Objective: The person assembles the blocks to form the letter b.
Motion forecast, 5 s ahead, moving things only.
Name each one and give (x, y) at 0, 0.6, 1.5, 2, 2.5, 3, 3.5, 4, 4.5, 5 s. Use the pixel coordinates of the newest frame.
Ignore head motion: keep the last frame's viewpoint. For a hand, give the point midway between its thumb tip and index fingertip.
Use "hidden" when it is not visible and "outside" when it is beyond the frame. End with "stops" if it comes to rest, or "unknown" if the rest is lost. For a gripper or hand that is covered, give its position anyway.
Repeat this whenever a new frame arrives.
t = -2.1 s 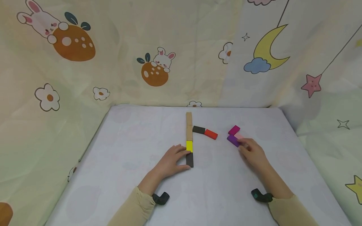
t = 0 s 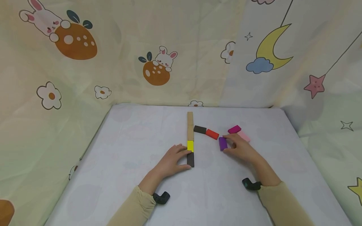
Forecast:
light pink block: (244, 136) (244, 136) (244, 136) (244, 136) (243, 137) (243, 137) (241, 137) (241, 138) (234, 144) (225, 150)
right hand: (226, 144) (223, 145) (223, 145) (223, 145) (238, 138) (253, 137) (246, 138) (244, 139) (236, 144) (227, 152)

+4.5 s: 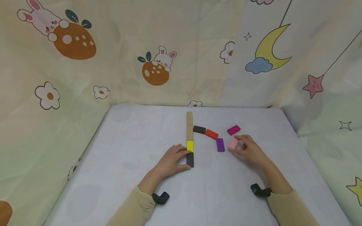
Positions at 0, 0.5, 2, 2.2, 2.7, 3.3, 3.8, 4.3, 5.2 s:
light pink block: (233, 144) (224, 150) (218, 159) stops
magenta block: (234, 130) (234, 130) (234, 130) (234, 130) (234, 130) (234, 130) (233, 131) (232, 132) (232, 137)
right hand: (235, 144) (226, 152) (222, 163) (222, 163) (221, 162) (240, 138) (243, 129) (240, 131) (238, 138)

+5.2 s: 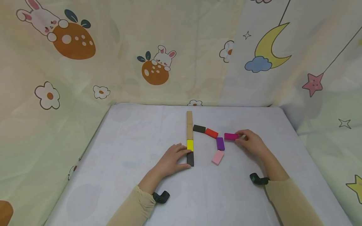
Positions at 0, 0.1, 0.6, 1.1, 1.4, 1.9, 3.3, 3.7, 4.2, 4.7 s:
magenta block: (231, 136) (230, 137) (218, 149) (207, 156) (204, 158) (202, 160) stops
right hand: (238, 137) (237, 139) (224, 150) (213, 157) (209, 159) (207, 160) (208, 156) (212, 157) (210, 160) (208, 162)

